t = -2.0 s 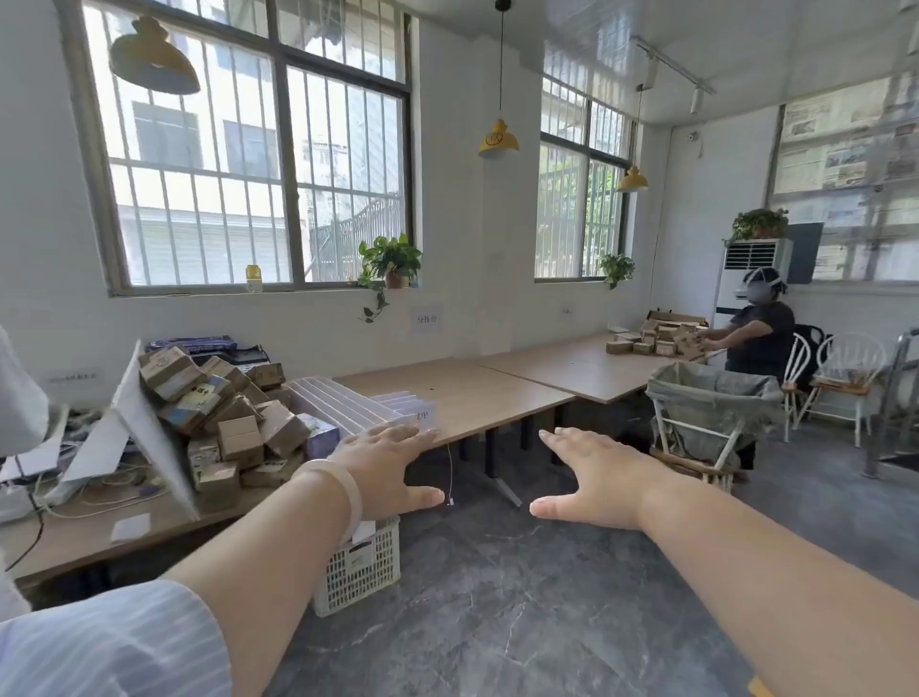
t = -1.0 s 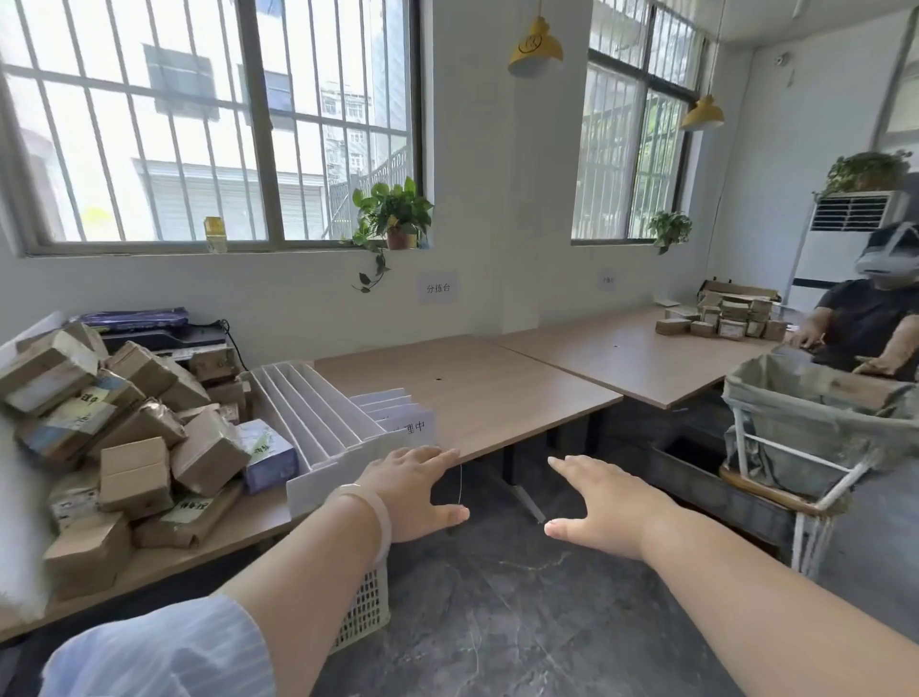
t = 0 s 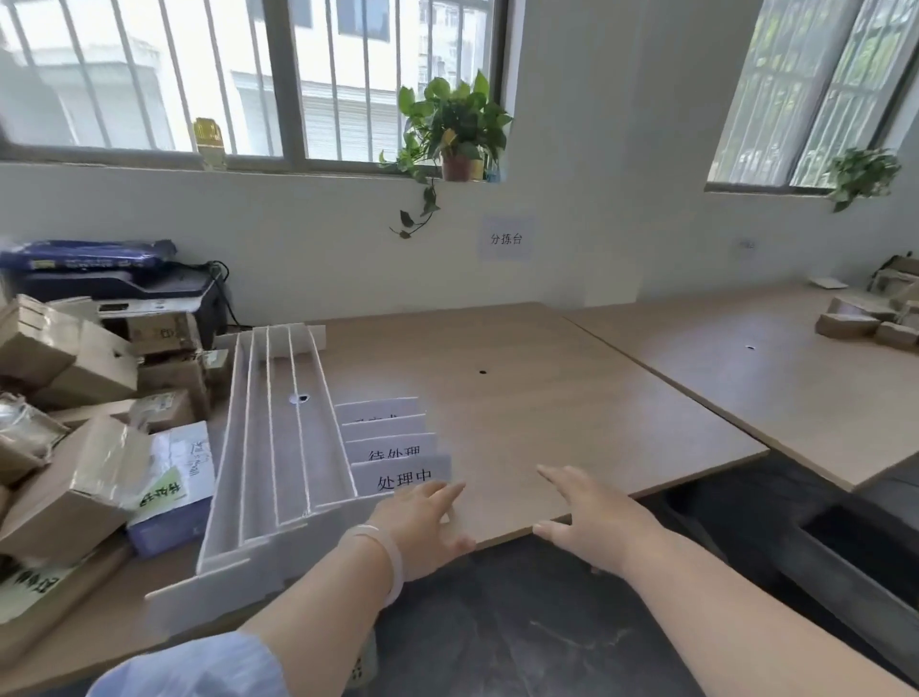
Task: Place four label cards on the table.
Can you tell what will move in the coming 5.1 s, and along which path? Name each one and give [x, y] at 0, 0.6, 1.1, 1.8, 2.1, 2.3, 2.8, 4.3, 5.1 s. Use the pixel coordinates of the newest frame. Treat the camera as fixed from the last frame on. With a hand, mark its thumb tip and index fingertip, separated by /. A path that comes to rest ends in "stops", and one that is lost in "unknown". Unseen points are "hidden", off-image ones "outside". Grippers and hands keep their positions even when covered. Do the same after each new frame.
white label card 处理中: [402, 479] [402, 479] [416, 479] [501, 449] [538, 402] [550, 373] [572, 326] [606, 315] [603, 311]
left hand: [475, 532]/[464, 471] [414, 456]/[404, 427] [397, 468]/[387, 440] [466, 455]/[466, 454] [508, 405]/[501, 411] [517, 376]/[513, 381] [540, 331]/[541, 331] [587, 322]/[583, 316] [593, 326]/[580, 316]
right hand: [531, 520]/[535, 458] [462, 464]/[459, 437] [451, 458]/[446, 462] [539, 422]/[536, 420] [574, 378]/[571, 374] [585, 349]/[581, 346] [604, 311]/[602, 307] [626, 313]/[626, 304] [617, 320]/[621, 308]

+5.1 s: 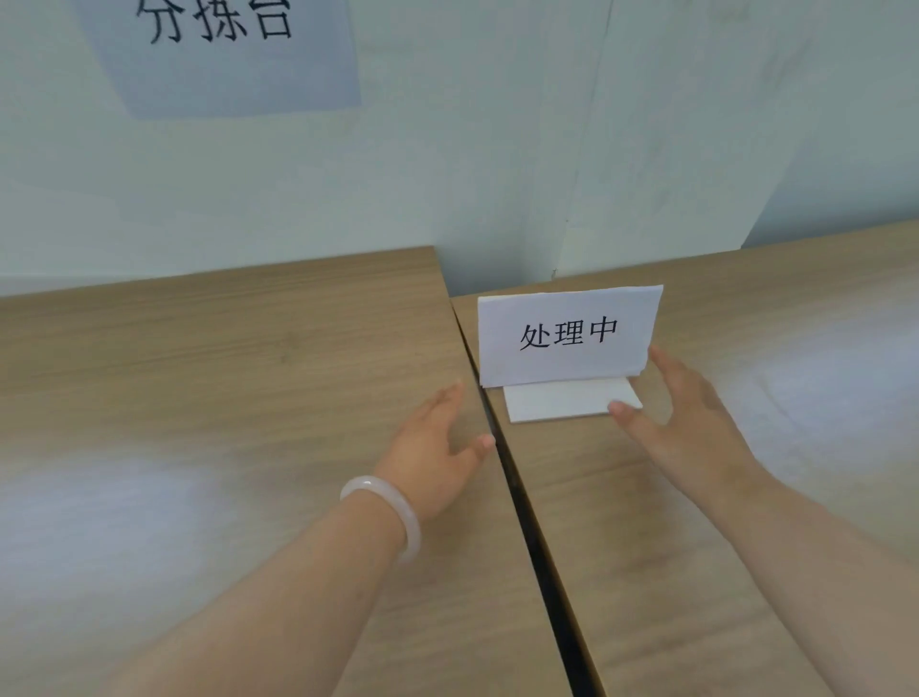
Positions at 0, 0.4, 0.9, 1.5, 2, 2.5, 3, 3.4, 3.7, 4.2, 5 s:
white label card 待处理: hidden hidden hidden hidden hidden hidden hidden outside [135, 461] [206, 415] [184, 417]
left hand: [483, 439]/[452, 373] outside/[134, 682] unknown
right hand: [603, 415]/[641, 345] outside/[407, 609] unknown

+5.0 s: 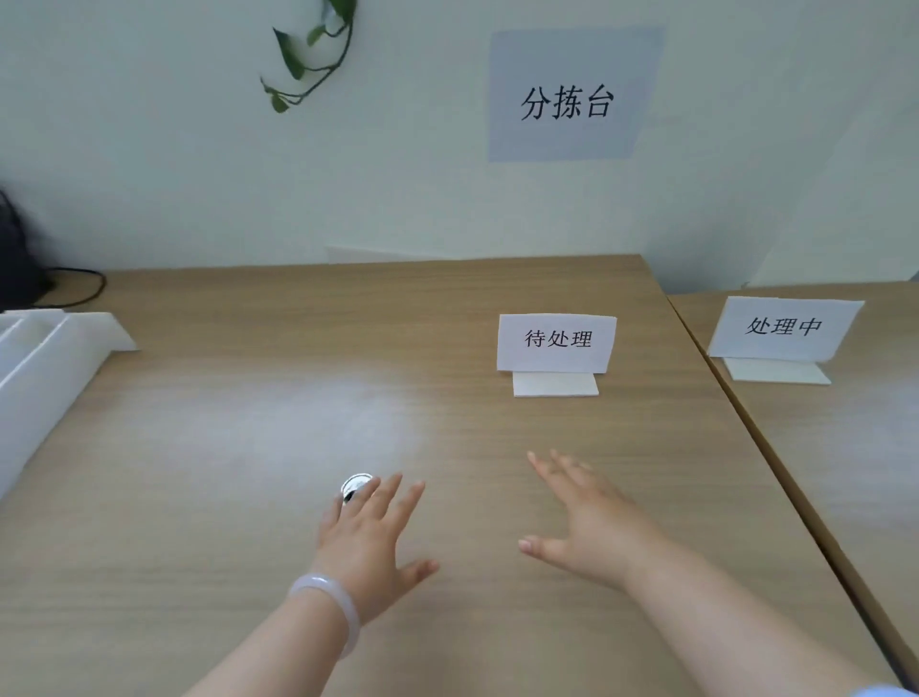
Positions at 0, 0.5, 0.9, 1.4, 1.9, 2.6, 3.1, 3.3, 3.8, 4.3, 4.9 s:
white label card 异常: outside outside outside outside outside [252, 480] [351, 364] [362, 355] stops
left hand: [439, 550]/[409, 467] outside outside outside outside [184, 492]/[185, 480] [305, 385]/[311, 366] [320, 383]/[311, 346] [287, 409]/[277, 362] outside outside
right hand: [508, 540]/[521, 445] outside/[147, 640] outside outside outside [315, 442]/[318, 441] [401, 361]/[408, 323] [404, 368]/[418, 317] [361, 397]/[389, 341] [49, 663]/[91, 539] outside

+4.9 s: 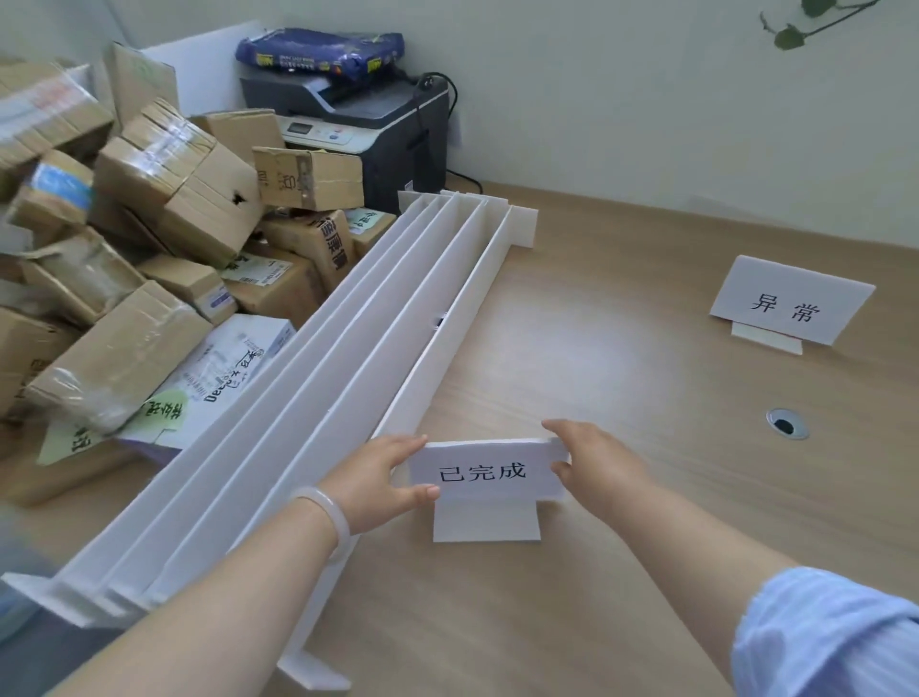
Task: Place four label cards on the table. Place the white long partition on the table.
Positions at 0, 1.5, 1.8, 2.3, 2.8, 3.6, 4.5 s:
white label card 已完成: [485, 473] [604, 271] [612, 272] stops
long white partition: [424, 381] [424, 381] [424, 381] [424, 381] [424, 381] [474, 402] outside
long white partition: [366, 381] [366, 381] [366, 381] [366, 381] [366, 381] [393, 372] outside
left hand: [437, 484]/[426, 428] [561, 265]/[570, 248] [571, 267]/[568, 243] [505, 338]/[489, 292] [340, 415]/[323, 360] [323, 436]/[337, 367] outside
right hand: [557, 457]/[544, 422] [652, 263]/[674, 244] [655, 269]/[686, 248] [570, 364]/[595, 327] [414, 442]/[457, 380] [415, 501]/[449, 416] unknown

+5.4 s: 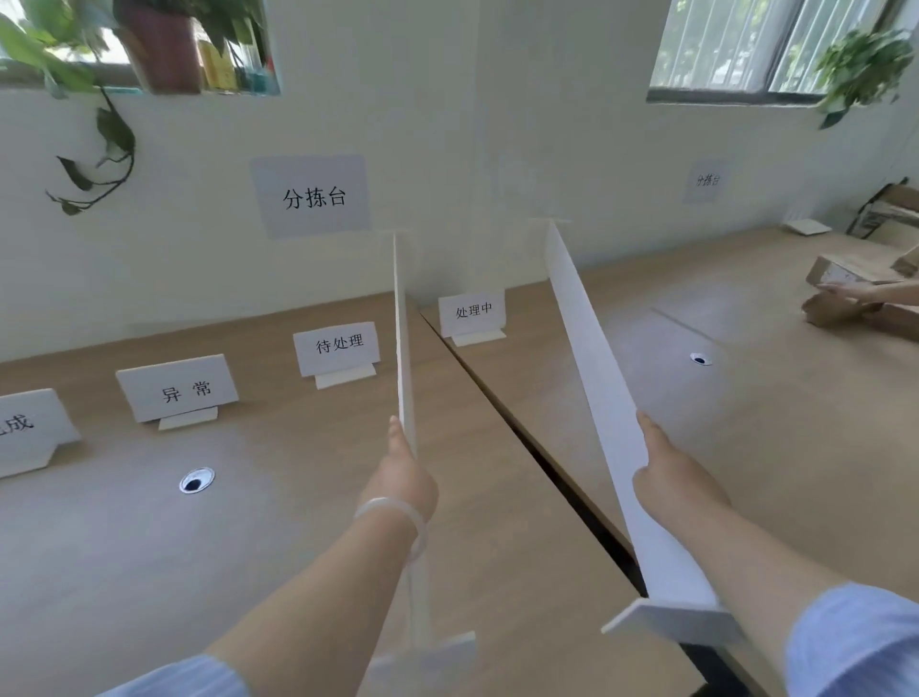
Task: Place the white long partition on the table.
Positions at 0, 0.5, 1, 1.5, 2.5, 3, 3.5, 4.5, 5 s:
long white partition: [610, 410] [627, 397] [631, 396] [640, 392] [225, 437] stops
long white partition: [405, 417] [451, 434] [474, 452] [483, 455] [487, 441] stops
left hand: [408, 477]/[389, 412] [514, 482]/[483, 426] [547, 504]/[517, 446] [572, 500]/[516, 449] [263, 637]/[189, 579] outside unknown
right hand: [655, 469]/[640, 410] [688, 452]/[661, 409] [678, 454]/[655, 415] [667, 469]/[659, 415] [334, 588]/[326, 502] outside outside outside outside

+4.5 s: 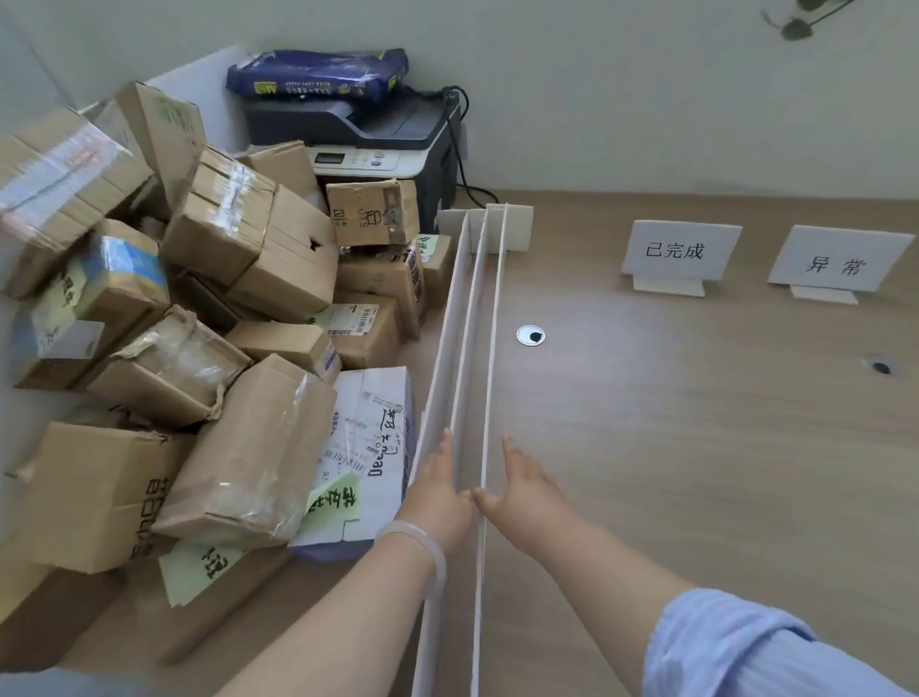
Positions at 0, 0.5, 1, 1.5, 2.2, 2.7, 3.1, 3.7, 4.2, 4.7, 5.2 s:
long white partition: [487, 431] [556, 408] [806, 380] outside outside outside outside outside stops
long white partition: [455, 424] [487, 407] [606, 365] outside [866, 415] [857, 441] [874, 449] [867, 440] stops
left hand: [468, 488]/[445, 425] [488, 487]/[470, 433] [676, 483]/[655, 406] outside outside outside/[898, 451] outside outside outside [648, 504]/[584, 430] [463, 541]/[441, 467]
right hand: [478, 488]/[507, 428] [582, 498]/[588, 421] outside outside outside outside outside outside outside [810, 524]/[813, 431] [676, 521]/[690, 443]

